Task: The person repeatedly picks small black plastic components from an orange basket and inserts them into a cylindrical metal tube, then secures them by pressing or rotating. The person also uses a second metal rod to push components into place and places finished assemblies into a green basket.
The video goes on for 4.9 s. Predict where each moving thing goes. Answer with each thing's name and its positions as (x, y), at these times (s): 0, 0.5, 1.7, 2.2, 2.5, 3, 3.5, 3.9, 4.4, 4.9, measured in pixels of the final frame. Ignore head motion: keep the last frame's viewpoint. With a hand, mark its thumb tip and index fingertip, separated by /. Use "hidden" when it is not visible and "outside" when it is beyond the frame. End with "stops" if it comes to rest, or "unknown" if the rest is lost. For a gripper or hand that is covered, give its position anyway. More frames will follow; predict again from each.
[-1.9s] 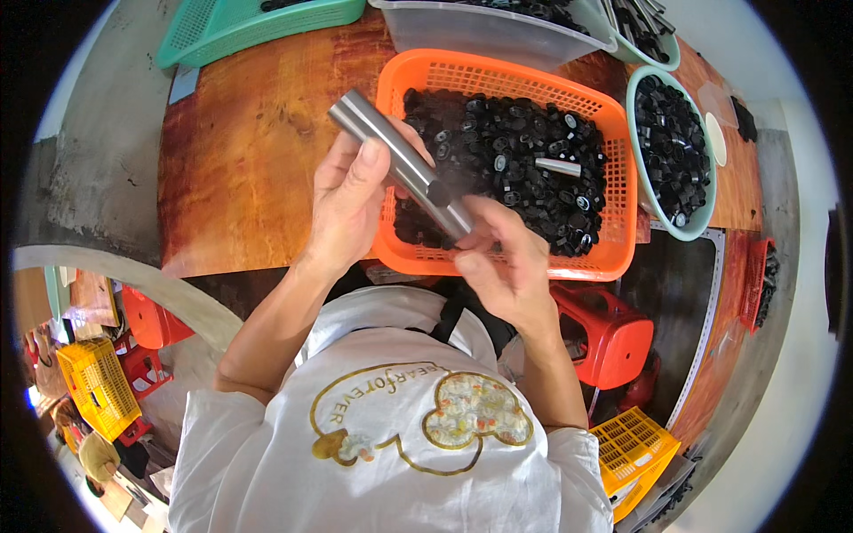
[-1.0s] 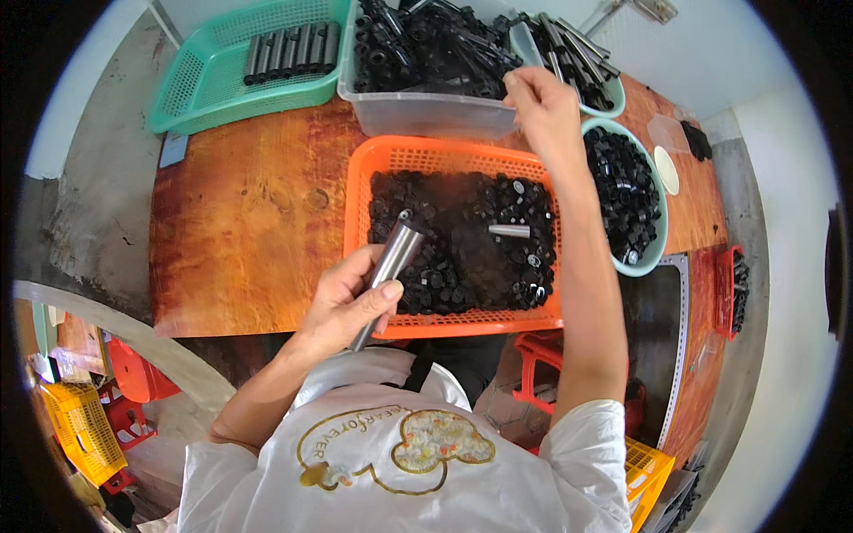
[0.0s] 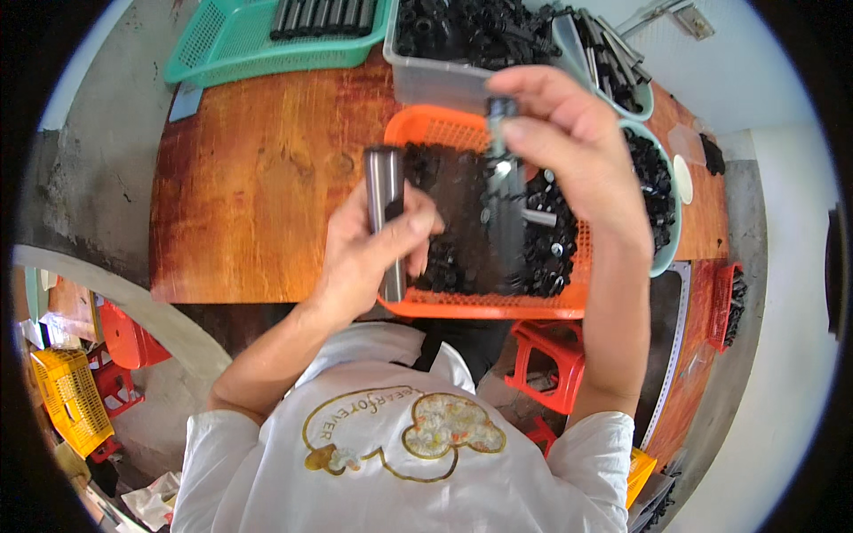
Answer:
steel tube with oval side hole: (386, 220) (402, 234) (362, 206) (393, 227) (399, 232) (403, 235) (408, 234) (399, 230) (368, 204) (353, 200)
long black plastic insert: (504, 187) (445, 222) (433, 240) (445, 254) (451, 254) (456, 259) (454, 252) (456, 253) (461, 266) (436, 276)
left hand: (422, 218)/(415, 211) (440, 217)/(433, 195) (383, 171)/(394, 164) (425, 203)/(424, 195) (427, 208)/(432, 205) (441, 216)/(438, 207) (441, 219)/(445, 206) (430, 218)/(442, 197) (335, 146)/(396, 155) (284, 137)/(351, 137)
right hand: (512, 132)/(494, 93) (469, 236)/(473, 185) (461, 280)/(447, 255) (455, 261)/(435, 268) (457, 259)/(441, 278) (463, 264)/(443, 277) (456, 264)/(476, 242) (464, 264)/(446, 272) (467, 273)/(457, 291) (440, 288)/(436, 301)

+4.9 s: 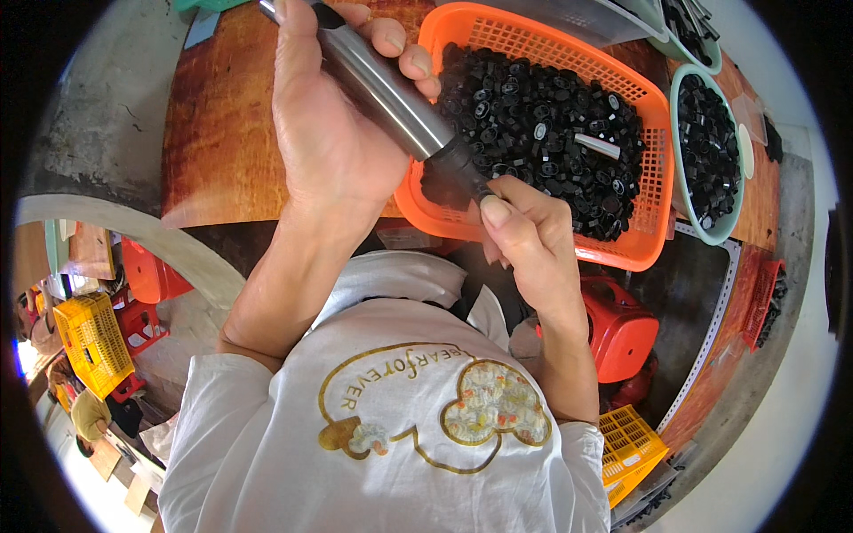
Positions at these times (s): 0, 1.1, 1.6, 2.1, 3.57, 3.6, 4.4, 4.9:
steel tube with oval side hole: (369, 77) (406, 102) (412, 101) (414, 99) (392, 87) (382, 77) (393, 74) (416, 84)
long black plastic insert: (476, 189) (452, 203) (455, 205) (457, 202) (454, 208) (450, 199) (453, 195) (434, 211)
left hand: (282, 8)/outside (312, 5)/(391, 17) outside/(401, 14) outside/(401, 13) (293, 22)/(407, 21) (280, 21)/(392, 14) (305, 26)/(415, 55) (364, 19)/(442, 61)
right hand: (480, 203)/(474, 223) (455, 194)/(442, 221) (467, 196)/(450, 225) (463, 191)/(448, 220) (437, 232)/(475, 128) (443, 235)/(486, 130) (454, 204)/(511, 123) (426, 292)/(531, 110)

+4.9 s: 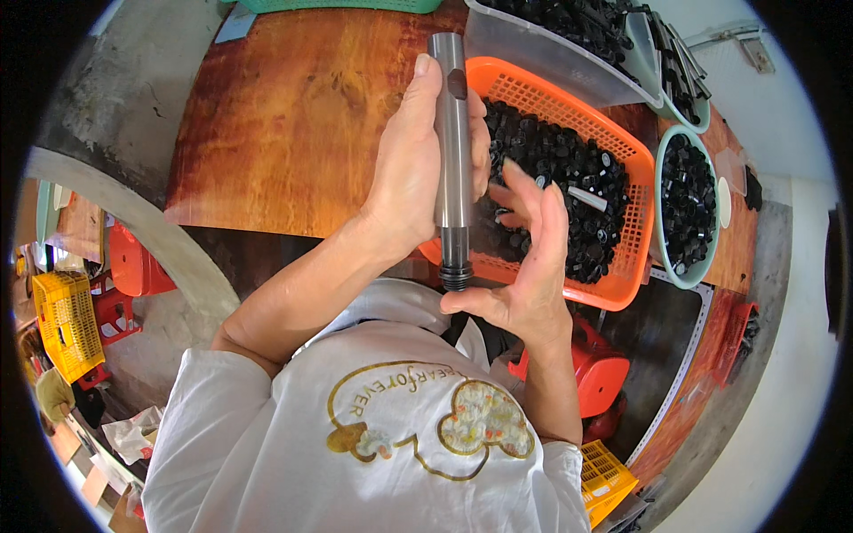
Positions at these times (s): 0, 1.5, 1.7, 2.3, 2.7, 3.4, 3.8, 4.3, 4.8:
steel tube with oval side hole: (452, 133) (468, 175) (469, 175) (460, 147) (476, 141) (472, 158) (467, 147) (463, 150) (458, 149)
long black plastic insert: (454, 247) (459, 299) (460, 299) (484, 252) (495, 239) (497, 246) (498, 239) (493, 246) (493, 246)
left hand: (417, 65)/(476, 116) (419, 91)/(495, 164) (421, 95)/(495, 164) (442, 62)/(474, 114) (459, 60)/(483, 95) (458, 73)/(471, 77) (468, 86)/(472, 115) (460, 88)/(474, 104) (450, 84)/(467, 102)
right hand: (436, 317)/(546, 171) (435, 325)/(529, 191) (436, 329)/(534, 193) (451, 282)/(545, 191) (468, 254)/(516, 220) (472, 258)/(536, 205) (458, 242)/(510, 217) (458, 252)/(498, 231) (462, 254)/(484, 229)

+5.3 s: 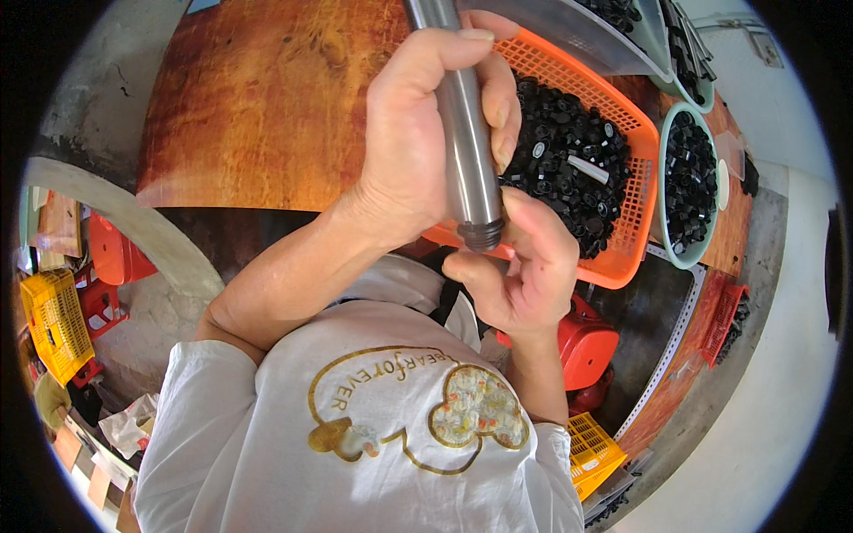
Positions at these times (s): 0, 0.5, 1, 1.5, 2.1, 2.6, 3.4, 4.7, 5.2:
steel tube with oval side hole: (461, 113) (492, 136) (502, 149) (498, 148) (474, 125) (498, 193) (431, 142) (487, 185) (489, 181)
long black plastic insert: (481, 236) (471, 252) (481, 259) (475, 258) (444, 251) (410, 291) (376, 243) (423, 278) (428, 281)
small black oval button cap: hidden hidden hidden hidden hidden hidden hidden (559, 165) (530, 165)
left hand: (467, 30)/(503, 40) (487, 22)/(548, 48) (533, 51)/(528, 110) (535, 56)/(536, 77) (462, 43)/(547, 69) (496, 99)/(575, 226) (418, 142)/(460, 129) (494, 187)/(503, 166) (499, 182)/(511, 151)
right hand: (429, 264)/(479, 184) (442, 290)/(534, 127) (444, 276)/(541, 132) (439, 274)/(525, 128) (423, 277)/(536, 143) (592, 153)/(595, 82) (559, 149)/(565, 139) (574, 169)/(572, 159) (547, 166)/(547, 153)

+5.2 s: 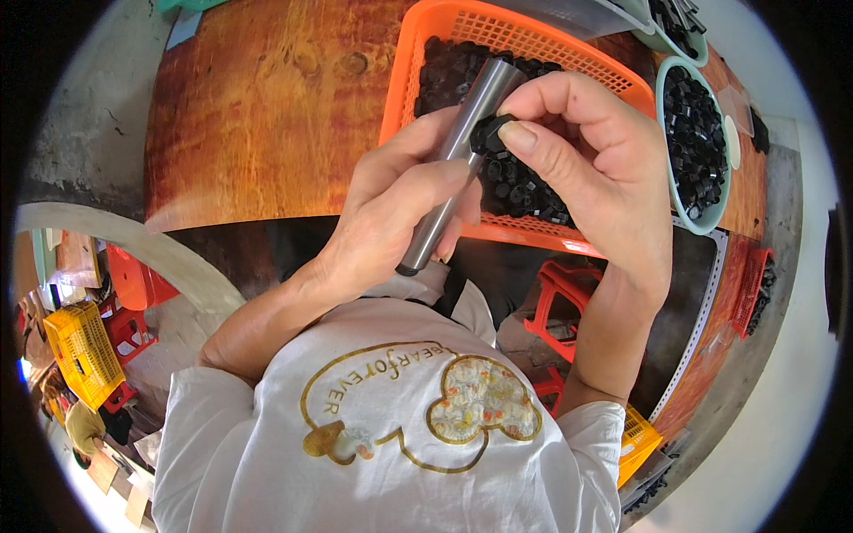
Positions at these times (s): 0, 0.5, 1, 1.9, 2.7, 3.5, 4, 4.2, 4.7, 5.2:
steel tube with oval side hole: (457, 160) (457, 161) (457, 159) (475, 161) (473, 152) (473, 160) (476, 172) (474, 166) (464, 168) (465, 152)
small black oval button cap: (490, 135) (486, 135) (484, 136) (486, 172) (482, 159) (484, 179) (487, 185) (484, 177) (467, 169) (464, 159)
left hand: (459, 157)/(481, 126) (456, 161)/(479, 133) (458, 159)/(478, 130) (464, 188)/(487, 129) (475, 184)/(489, 137) (468, 191)/(485, 140) (478, 198)/(490, 149) (476, 196)/(483, 156) (451, 167)/(482, 175) (464, 171)/(477, 163)
right hand: (509, 132)/(508, 119) (500, 137)/(503, 123) (496, 137)/(503, 122) (491, 180)/(494, 117) (482, 169)/(480, 118) (497, 181)/(491, 133) (495, 184)/(488, 138) (481, 174)/(480, 137) (507, 154)/(469, 119) (481, 133)/(462, 129)

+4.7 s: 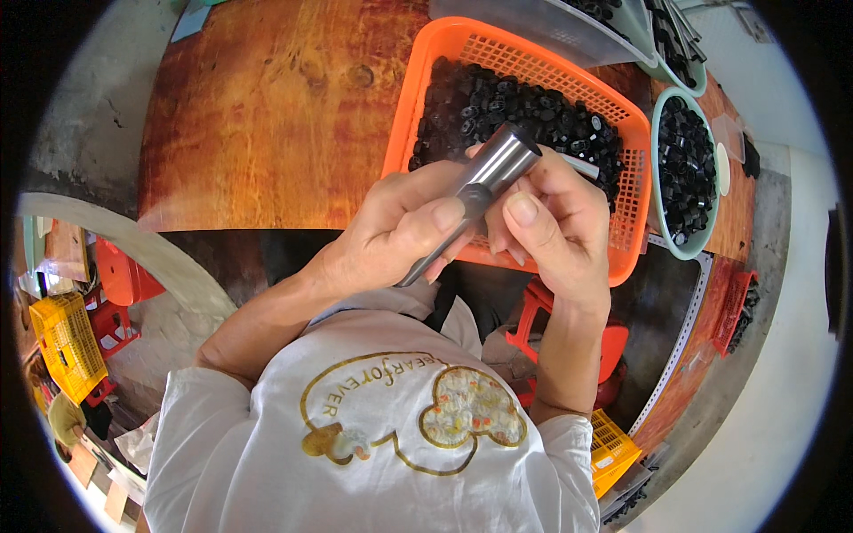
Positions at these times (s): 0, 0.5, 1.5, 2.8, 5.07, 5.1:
steel tube with oval side hole: (471, 200) (473, 184) (474, 200) (438, 180) (462, 177) (462, 177)
small black oval button cap: (473, 201) (471, 191) (476, 218) (440, 167) (465, 183) (465, 184)
left hand: (463, 204)/(484, 203) (472, 205)/(479, 191) (467, 234)/(480, 179) (425, 160)/(469, 176) (459, 194)/(476, 164) (458, 194)/(476, 166)
right hand: (515, 194)/(478, 151) (493, 173)/(471, 162) (463, 235)/(471, 166) (527, 141)/(493, 121) (475, 170)/(482, 156) (473, 170)/(483, 157)

